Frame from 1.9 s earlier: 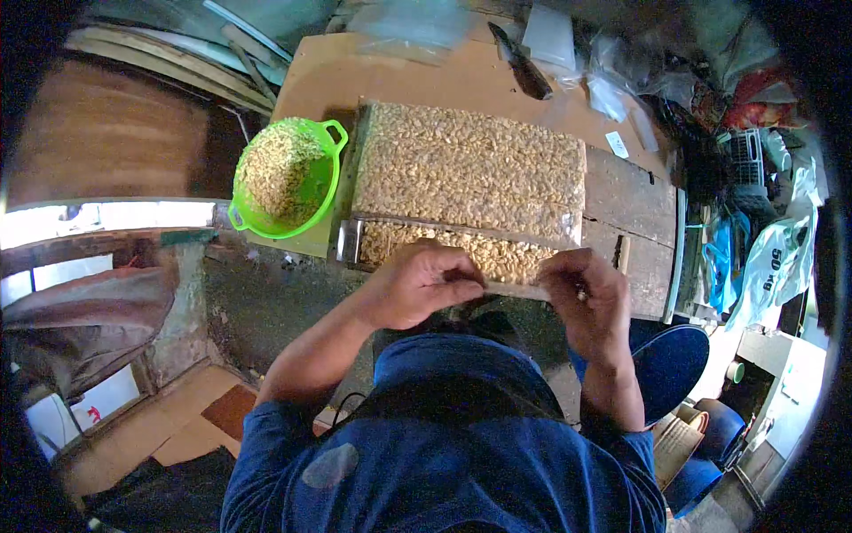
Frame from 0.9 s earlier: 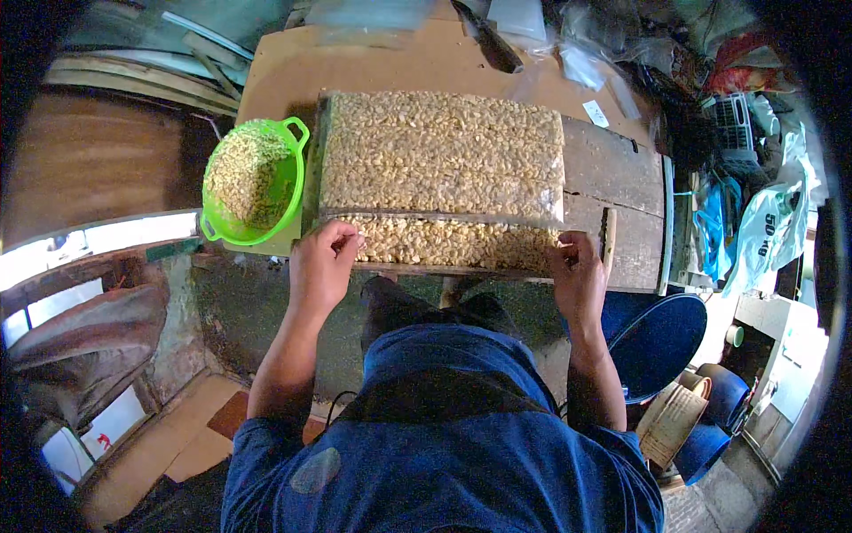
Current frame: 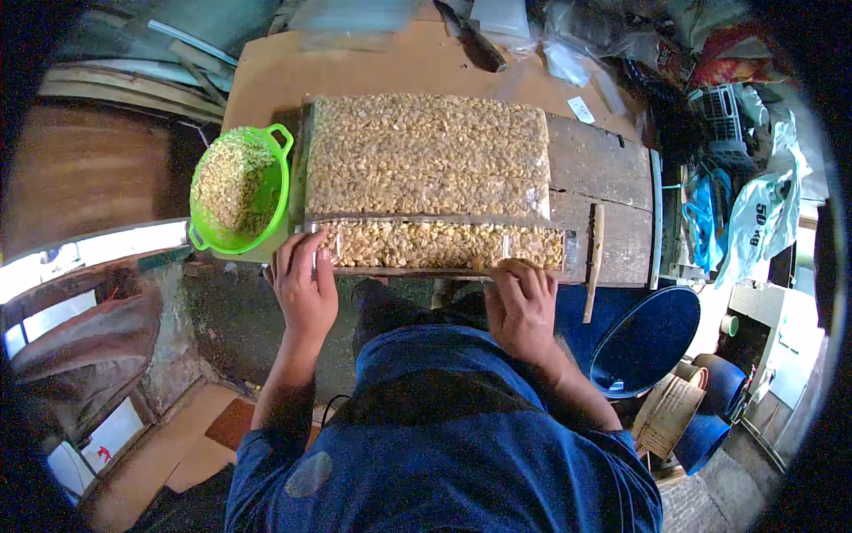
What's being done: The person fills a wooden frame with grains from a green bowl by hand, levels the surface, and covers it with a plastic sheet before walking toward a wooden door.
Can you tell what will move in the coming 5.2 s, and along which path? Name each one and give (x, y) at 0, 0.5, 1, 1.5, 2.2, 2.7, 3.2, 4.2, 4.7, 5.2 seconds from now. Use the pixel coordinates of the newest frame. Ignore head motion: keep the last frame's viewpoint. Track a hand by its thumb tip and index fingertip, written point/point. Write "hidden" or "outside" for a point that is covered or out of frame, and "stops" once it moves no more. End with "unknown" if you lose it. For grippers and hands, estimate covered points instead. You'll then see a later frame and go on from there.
left hand: (324, 251)/(323, 232) (319, 287)/(301, 259) (330, 295)/(309, 260) (349, 287)/(328, 246) (360, 312)/(353, 274) (355, 291)/(345, 246) (350, 289)/(341, 245) (348, 289)/(338, 244) (337, 276)/(337, 246) (329, 251)/(332, 238)
right hand: (493, 290)/(496, 267) (448, 299)/(447, 259) (410, 296)/(408, 251) (414, 304)/(413, 262) (343, 302)/(339, 248) (425, 272)/(415, 241) (563, 267)/(579, 248) (547, 272)/(557, 254) (538, 284)/(545, 253) (562, 255)/(561, 240)

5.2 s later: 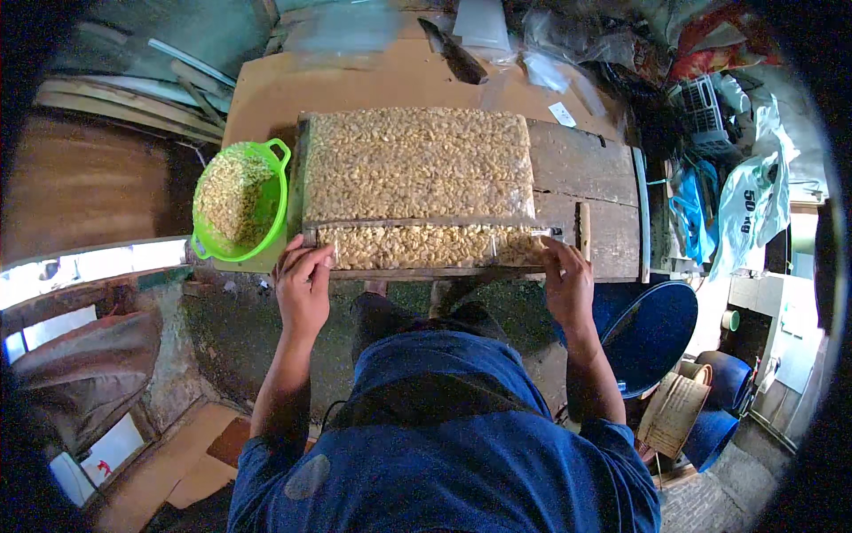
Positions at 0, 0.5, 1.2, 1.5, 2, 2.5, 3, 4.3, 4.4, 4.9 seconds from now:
clear plastic sheet: (433, 247) (435, 247) (435, 246) (433, 248) (424, 248) (423, 244) (434, 245) (441, 245) (446, 247) (465, 244)
left hand: (326, 259)/(328, 247) (322, 254)/(321, 235) (323, 253)/(318, 232) (378, 279)/(374, 248) (423, 294)/(414, 249) (375, 301)/(351, 270) (379, 290)/(351, 248) (429, 258)/(428, 220) (434, 257)/(438, 222) (447, 253)/(456, 236)
right hand: (551, 253)/(548, 238) (551, 246)/(557, 228) (481, 295)/(483, 258) (480, 286)/(482, 250) (467, 286)/(466, 247) (338, 280)/(324, 239) (374, 243)/(356, 220) (535, 267)/(543, 235) (530, 267)/(539, 234) (544, 250)/(554, 227)

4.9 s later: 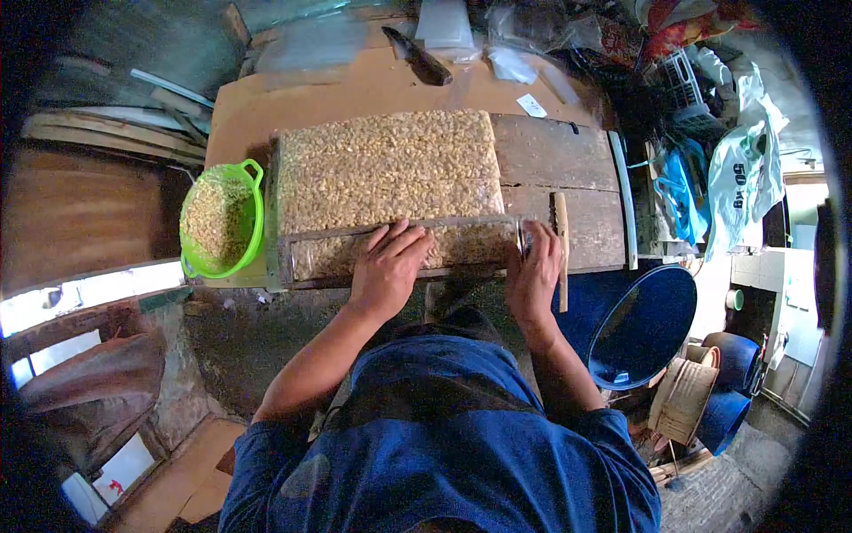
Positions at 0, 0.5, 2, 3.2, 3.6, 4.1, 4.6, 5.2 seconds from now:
clear plastic sheet: (434, 245) (430, 248) (420, 246) (412, 248) stops
small dark pointed tool: (575, 128) (575, 128) (575, 128) hidden (558, 192) (455, 260) (446, 254) (422, 256)
left hand: (418, 256)/(427, 238) (417, 260)/(426, 243) (414, 295)/(418, 264) stops
right hand: (519, 244)/(526, 220) (524, 256)/(516, 236) (490, 261)/(478, 242) (587, 125)/(588, 129) (560, 198)/(563, 192) (463, 270)/(466, 259) (455, 264)/(455, 253) (435, 267)/(432, 255)

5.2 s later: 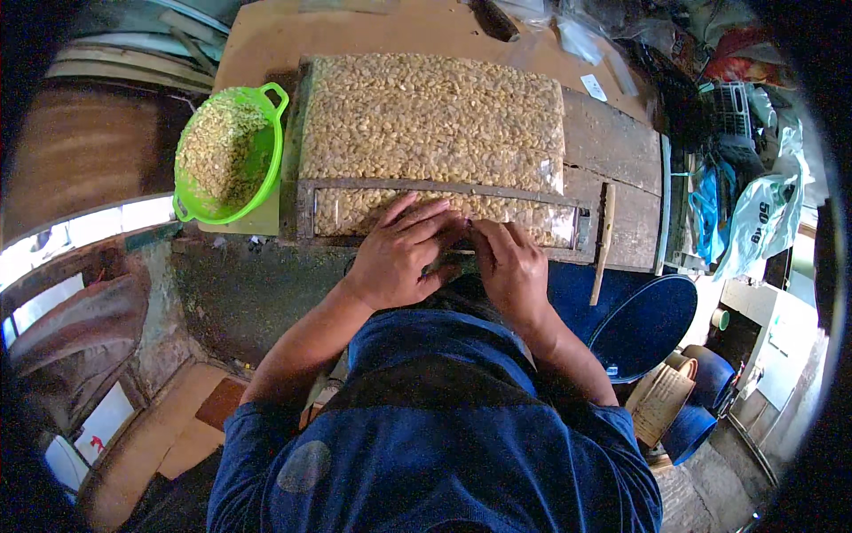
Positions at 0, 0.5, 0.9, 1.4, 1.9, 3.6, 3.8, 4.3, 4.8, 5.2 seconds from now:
small dark pointed tool: (470, 224) (552, 244) (603, 263) (590, 240) (577, 232) (542, 231) (523, 227) (536, 232) (454, 225) (424, 220)
left hand: (450, 270)/(455, 232) (471, 276)/(481, 229) (532, 288)/(550, 242) (528, 289)/(535, 244) (525, 290)/(524, 252) (485, 290)/(474, 251) (485, 290)/(471, 252) (442, 284)/(449, 237) (415, 282)/(405, 246) (416, 283)/(403, 251)
right hand: (482, 239)/(482, 225) (552, 255)/(556, 246) (588, 274)/(593, 270) (571, 252)/(577, 244) (562, 248)/(564, 237) (534, 246)/(539, 235) (516, 242)/(519, 228) (533, 248)/(538, 238) (470, 235)/(471, 226) (451, 234)/(449, 223)

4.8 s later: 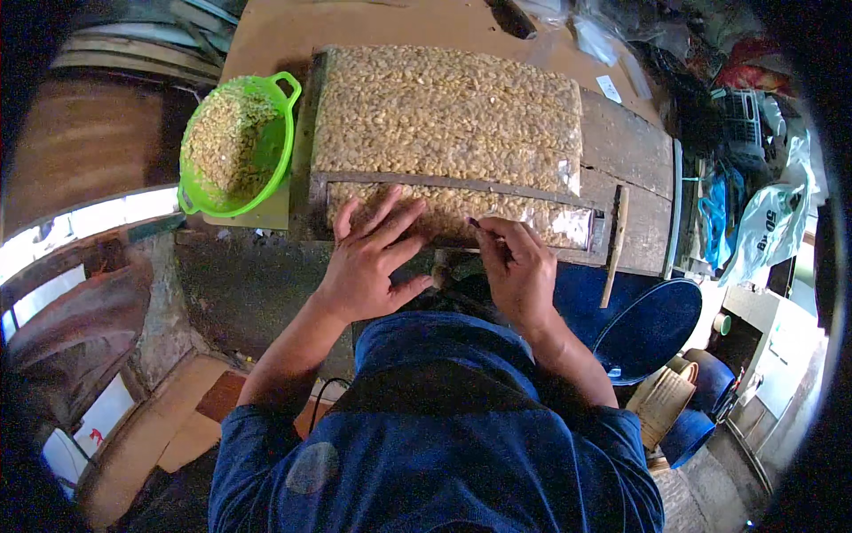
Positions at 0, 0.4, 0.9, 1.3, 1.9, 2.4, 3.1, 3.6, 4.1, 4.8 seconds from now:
small dark pointed tool: (475, 224) (453, 218) (437, 216) (421, 217) (391, 211) (394, 213) (362, 207) (359, 195) (364, 225) (441, 240)
left hand: (429, 280)/(418, 243) (430, 281)/(416, 248) (400, 279)/(382, 251) (398, 277)/(380, 252) (387, 278)/(380, 238) (365, 277)/(355, 243) (366, 276)/(363, 229) (366, 276)/(362, 231) (357, 273)/(351, 224) (352, 268)/(340, 220)
right hand: (485, 234)/(487, 225) (467, 233)/(465, 221) (448, 227)/(450, 216) (433, 229)/(434, 218) (406, 224)/(401, 213) (405, 223)/(404, 211) (376, 216)/(371, 208) (374, 204)/(369, 192) (380, 233)/(375, 222) (453, 251)/(452, 239)

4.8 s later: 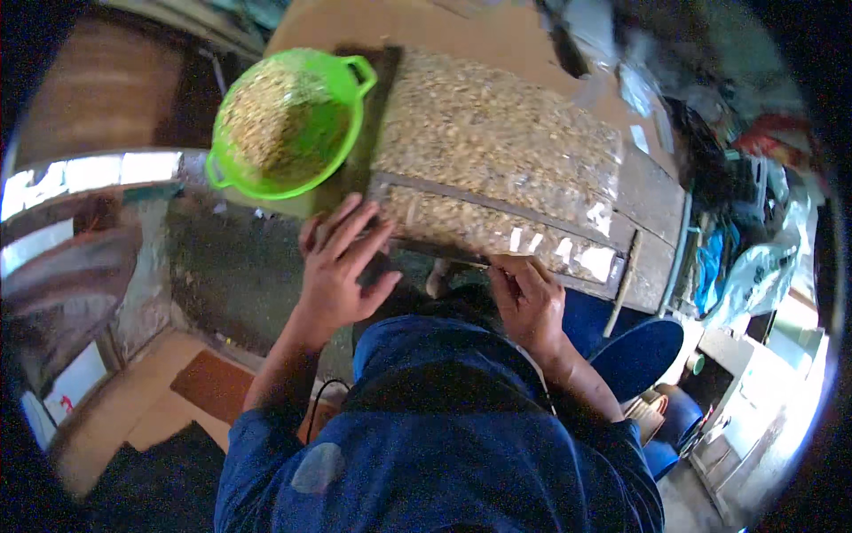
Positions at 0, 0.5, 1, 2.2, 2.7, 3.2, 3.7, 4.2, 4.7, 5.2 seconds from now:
small dark pointed tool: (486, 259) (607, 265) (600, 256) (614, 290) (650, 256) (672, 296) (671, 280) hidden hidden hidden
left hand: (394, 273)/(390, 224) (512, 304)/(532, 248) (518, 304)/(536, 247) (532, 304)/(556, 251) (443, 295)/(447, 238) (390, 289)/(381, 233) (348, 303)/(331, 251) (349, 295)/(328, 246) (372, 243)/(333, 199) (372, 233)/(342, 200)
right hand: (496, 270)/(498, 259) (610, 275)/(613, 268) (606, 267)/(609, 259) (617, 300)/(622, 295) (652, 262)/(653, 260) (674, 298)/(673, 297) (674, 280)/(673, 279) (682, 285)/(684, 282) (602, 284)/(611, 270) (596, 279)/(604, 265)

